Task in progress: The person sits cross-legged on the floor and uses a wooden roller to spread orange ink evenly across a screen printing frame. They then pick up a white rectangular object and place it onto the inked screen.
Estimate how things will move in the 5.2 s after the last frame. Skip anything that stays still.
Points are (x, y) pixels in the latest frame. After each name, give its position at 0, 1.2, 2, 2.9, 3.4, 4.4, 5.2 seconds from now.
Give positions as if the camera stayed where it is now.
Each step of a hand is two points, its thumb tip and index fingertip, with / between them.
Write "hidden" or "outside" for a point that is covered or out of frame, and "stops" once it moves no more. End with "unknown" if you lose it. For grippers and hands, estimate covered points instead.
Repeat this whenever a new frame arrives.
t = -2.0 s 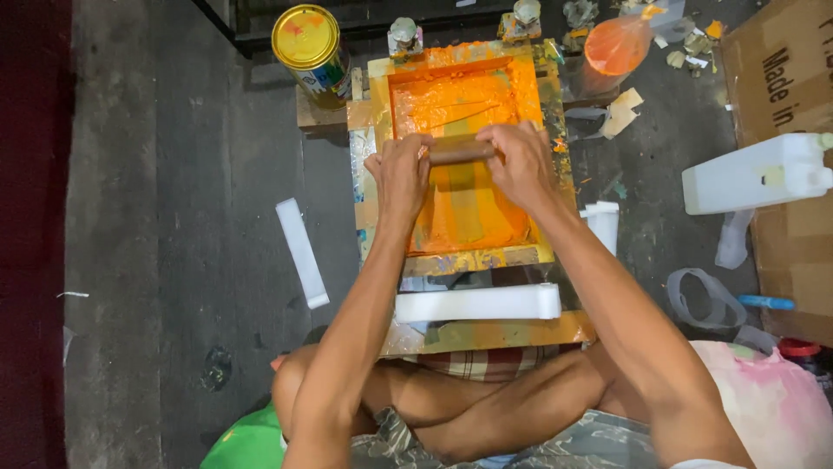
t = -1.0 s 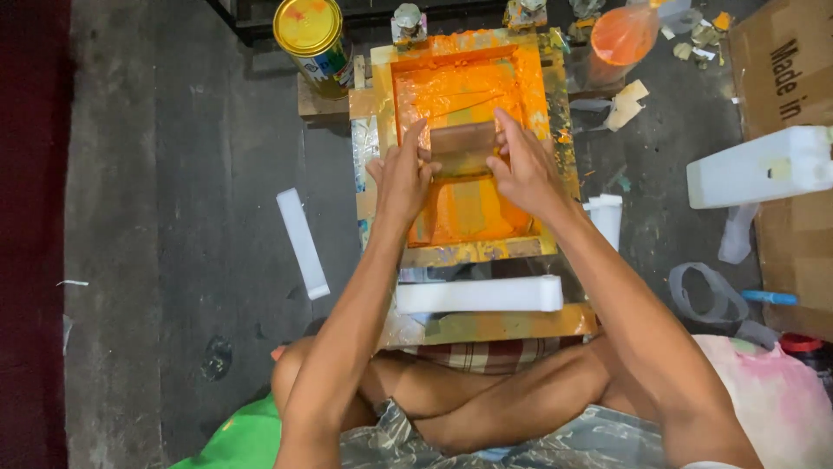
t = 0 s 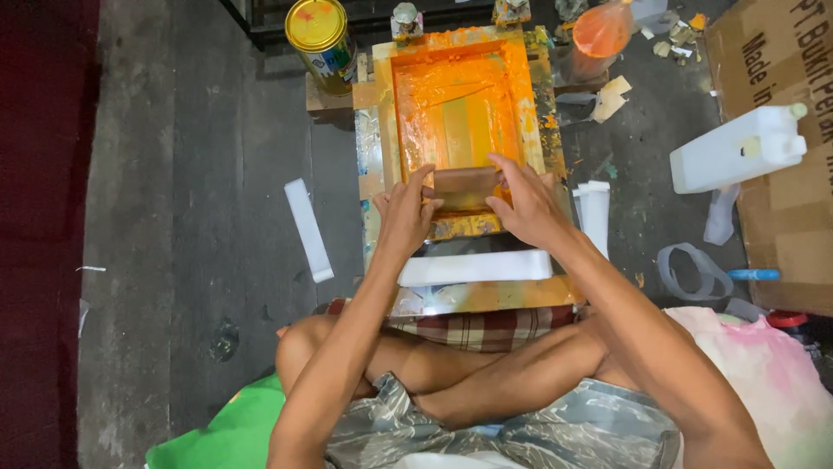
wooden squeegee: (465, 185) (468, 200) (457, 127) (457, 147) (457, 137) (456, 123) (468, 203)
left hand: (436, 202)/(431, 170) (435, 217)/(439, 194) (424, 135)/(433, 120) (430, 171)/(420, 136) (426, 145)/(435, 129) (430, 147)/(419, 111) (433, 222)/(435, 197)
right hand: (491, 199)/(489, 161) (497, 208)/(491, 190) (485, 133)/(476, 119) (483, 166)/(487, 118) (489, 141)/(474, 130) (478, 140)/(485, 92) (494, 213)/(488, 188)

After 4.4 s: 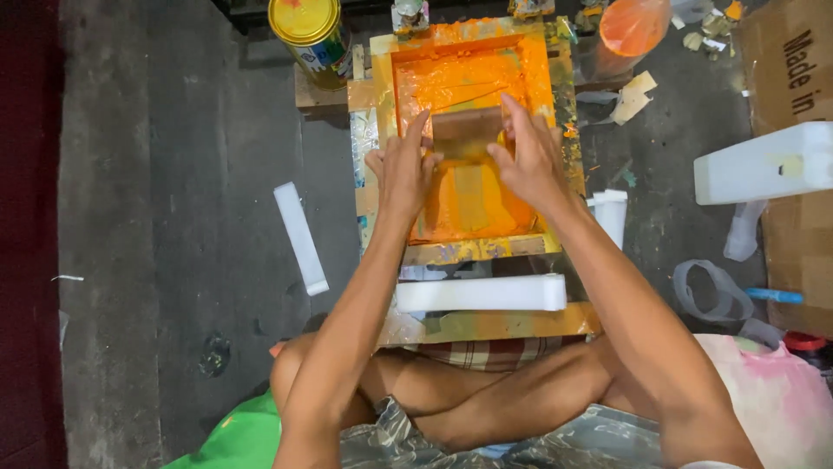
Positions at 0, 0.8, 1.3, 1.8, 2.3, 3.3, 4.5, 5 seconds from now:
wooden squeegee: (466, 130) (478, 220) (467, 132) (470, 183) (471, 198) (473, 211) (470, 181) (476, 235)
left hand: (436, 155)/(425, 115) (439, 240)/(441, 214) (434, 159)/(430, 122) (431, 192)/(442, 176) (441, 226)/(431, 186) (433, 214)/(442, 198) (426, 191)/(437, 179) (463, 247)/(431, 206)
right hand: (491, 150)/(501, 98) (508, 236)/(502, 210) (491, 154)/(497, 106) (506, 190)/(495, 180) (500, 220)/(504, 176) (508, 218)/(498, 203) (506, 190)/(497, 174) (492, 251)/(494, 239)

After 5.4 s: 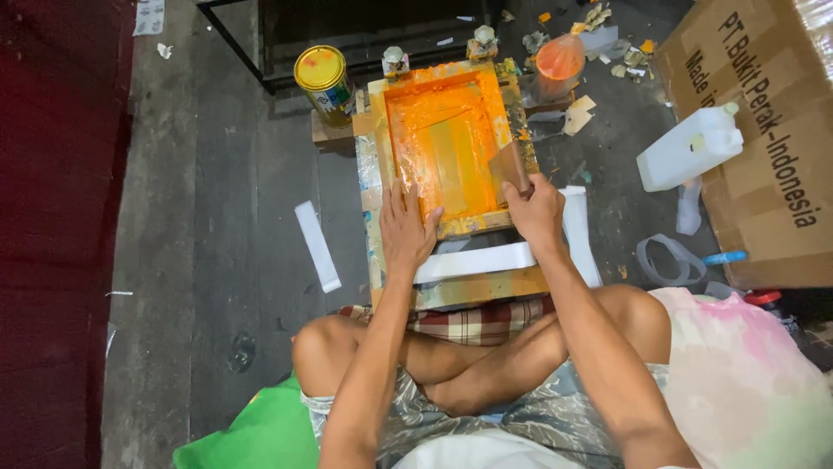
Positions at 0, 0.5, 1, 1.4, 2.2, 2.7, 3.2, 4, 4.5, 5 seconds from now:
orange-inked screen printing frame: (446, 147) (446, 147) (446, 147) (446, 147) (446, 148) (449, 137) (446, 96) (444, 147) stops
translucent white strip: hidden hidden hidden hidden hidden (458, 229) (448, 191) (504, 220) (307, 214) (314, 240)
left hand: (442, 206)/(415, 186) (421, 227)/(404, 206) (420, 267)/(419, 249) (397, 253)/(407, 242) (422, 233)/(381, 203) (401, 222)/(363, 189) (370, 136)/(322, 112) (403, 240)/(367, 205) (292, 234)/(326, 235) (320, 249)/(323, 249)
right hand: (503, 187)/(518, 188) (538, 224)/(547, 210) (512, 259)/(510, 243) (474, 212)/(470, 214) (528, 212)/(530, 202) (547, 188)/(547, 174) (466, 237)/(460, 226) (553, 213)/(553, 203) (339, 250)/(332, 250) (327, 264)/(329, 252)

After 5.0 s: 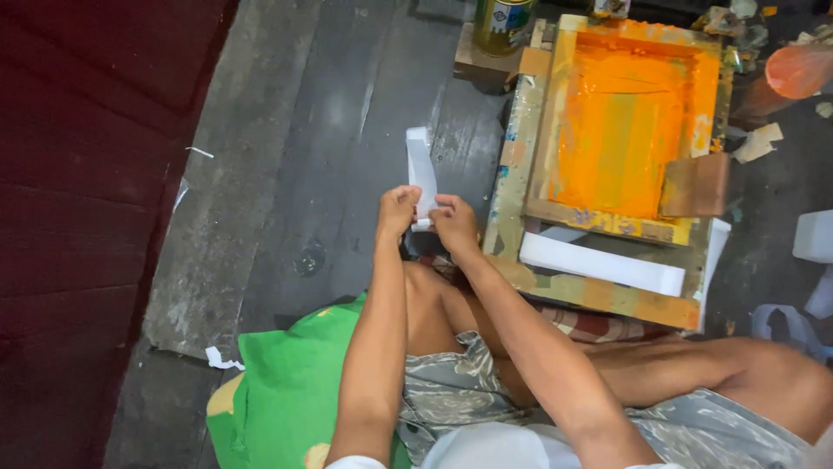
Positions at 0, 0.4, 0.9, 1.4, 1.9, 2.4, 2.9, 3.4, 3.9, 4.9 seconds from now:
translucent white strip: hidden hidden hidden hidden hidden (627, 272) (603, 289) (553, 278) (615, 288) (566, 297)
stack of white strips: (601, 264) (601, 264) (601, 264) (601, 264) (598, 267) (623, 280) stops
left hand: (419, 190)/(421, 190) (419, 196)/(416, 197) (413, 204)/(411, 201) (412, 199)/(407, 194) (543, 255)/(530, 235) (579, 257)/(578, 256) (535, 257)/(546, 259) (607, 302)/(613, 281) (549, 261)/(562, 259) (604, 288)/(620, 276)
right hand: (432, 212)/(436, 199) (431, 209)/(433, 203) (429, 218)/(428, 214) (460, 224)/(455, 214) (652, 274)/(688, 257) (659, 280)/(692, 263) (631, 316)/(637, 306) (627, 300)/(621, 288) (690, 307)/(682, 296) (645, 304)/(643, 293)

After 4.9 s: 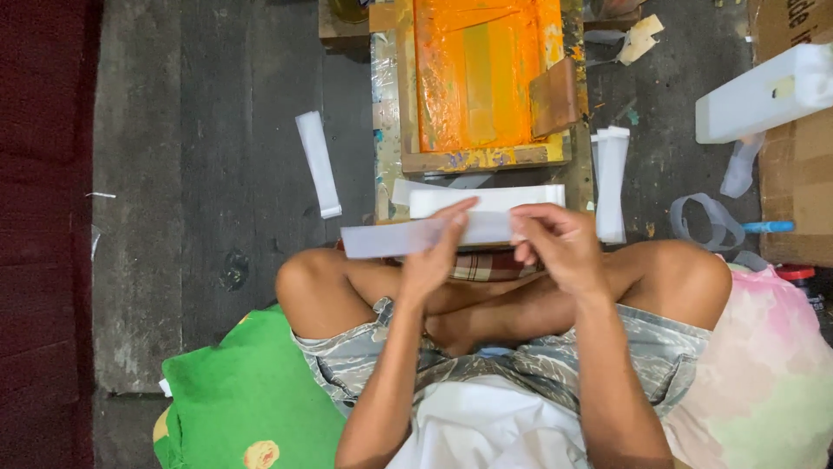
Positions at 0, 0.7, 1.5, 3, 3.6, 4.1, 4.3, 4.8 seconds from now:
translucent white strip: (436, 234) (495, 215) (595, 177) (601, 183) (584, 181) (576, 183) (570, 182) (561, 184)
stack of white strips: (487, 201) (487, 201) (487, 201) (486, 202) (488, 217) (488, 226) stops
left hand: (461, 215)/(477, 199) (434, 212)/(446, 194) (486, 218)/(497, 182) (503, 226)/(511, 184) (502, 234)/(515, 190) (500, 249)/(512, 208) (485, 249)/(494, 213) (480, 250)/(492, 217)
right hand: (516, 221)/(514, 211) (513, 194)/(496, 234) (647, 188)/(637, 189) (650, 193)/(642, 193) (633, 190)/(625, 189) (622, 189)/(613, 189) (616, 188)/(607, 186) (607, 188)/(597, 186)

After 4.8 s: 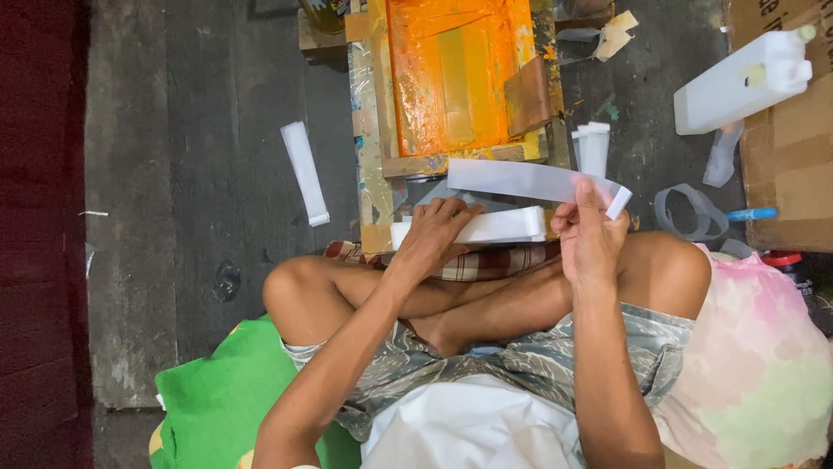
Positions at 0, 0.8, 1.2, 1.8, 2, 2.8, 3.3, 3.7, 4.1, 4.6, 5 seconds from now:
wooden squeegee: (527, 96) (527, 96) (527, 96) (527, 96) (527, 96) (527, 96) (527, 96) (527, 96) (526, 96) (458, 42) (452, 57)
orange-inked screen printing frame: (453, 74) (453, 74) (453, 74) (454, 39) (451, 14) (456, 7) (455, 66) stops
translucent white strip: (536, 181) (487, 186) (516, 198) (472, 162) (464, 139) (457, 126) (464, 174) hidden hidden hidden hidden
left hand: (464, 251)/(474, 217) (412, 185)/(414, 188) (406, 187)/(381, 152) (391, 140)/(366, 119) (377, 99)/(350, 77) (372, 82)/(348, 60) (403, 176)/(379, 153) (411, 170)/(382, 149) (422, 103)/(389, 77) (432, 63)/(420, 30) (427, 67)/(429, 53)
right hand: (583, 183)/(573, 182) (541, 183)/(540, 182) (551, 219)/(541, 210) (492, 186)/(476, 170) (494, 195)/(483, 166) (476, 197)/(462, 175) (507, 210)/(482, 195) (525, 176)/(513, 157) (518, 126)/(539, 129) (474, 48)/(472, 30) (468, 56)/(467, 43)

